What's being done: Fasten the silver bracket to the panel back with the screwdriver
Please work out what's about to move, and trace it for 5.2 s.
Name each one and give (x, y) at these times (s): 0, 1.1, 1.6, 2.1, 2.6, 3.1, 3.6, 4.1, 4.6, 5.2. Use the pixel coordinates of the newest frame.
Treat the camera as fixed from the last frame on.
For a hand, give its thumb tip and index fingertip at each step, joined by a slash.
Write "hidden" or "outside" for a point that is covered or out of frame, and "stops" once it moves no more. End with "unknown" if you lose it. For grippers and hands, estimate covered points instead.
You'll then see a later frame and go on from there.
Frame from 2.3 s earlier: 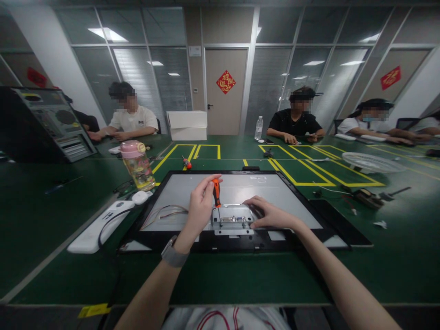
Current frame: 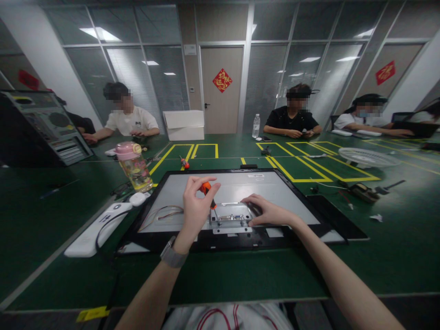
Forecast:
left hand: (215, 184)/(215, 180) (217, 185)/(218, 183) (213, 183)/(216, 173) (216, 184)/(216, 185) (215, 184)/(215, 185) (208, 181)/(215, 179) stops

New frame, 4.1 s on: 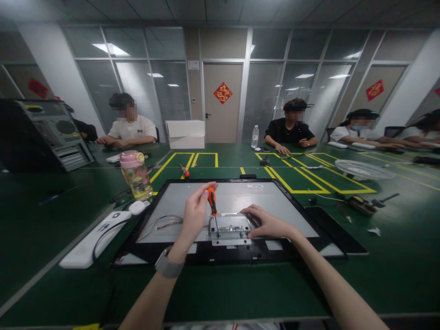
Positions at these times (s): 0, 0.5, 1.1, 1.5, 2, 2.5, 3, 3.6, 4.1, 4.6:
left hand: (209, 189)/(215, 185) (211, 193)/(217, 187) (209, 192)/(216, 189) (211, 191)/(216, 185) (208, 192)/(216, 188) (207, 193)/(218, 189) (216, 194)/(219, 187) (216, 194)/(219, 186) (215, 193)/(218, 185) (211, 193)/(217, 188)

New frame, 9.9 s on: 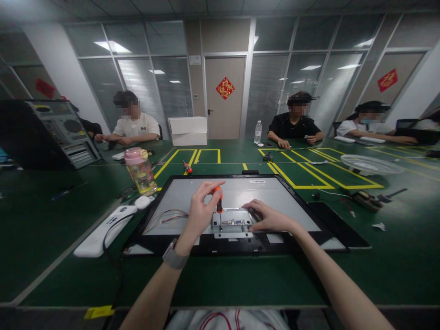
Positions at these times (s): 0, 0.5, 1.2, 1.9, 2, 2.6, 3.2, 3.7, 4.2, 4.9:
left hand: (219, 191)/(224, 184) (217, 188)/(216, 185) (214, 188)/(220, 181) (213, 187)/(220, 184) (218, 189)/(220, 186) (211, 186)/(218, 181) (216, 189)/(220, 186) (211, 187)/(219, 183) (214, 188)/(218, 181) (215, 188)/(219, 184)

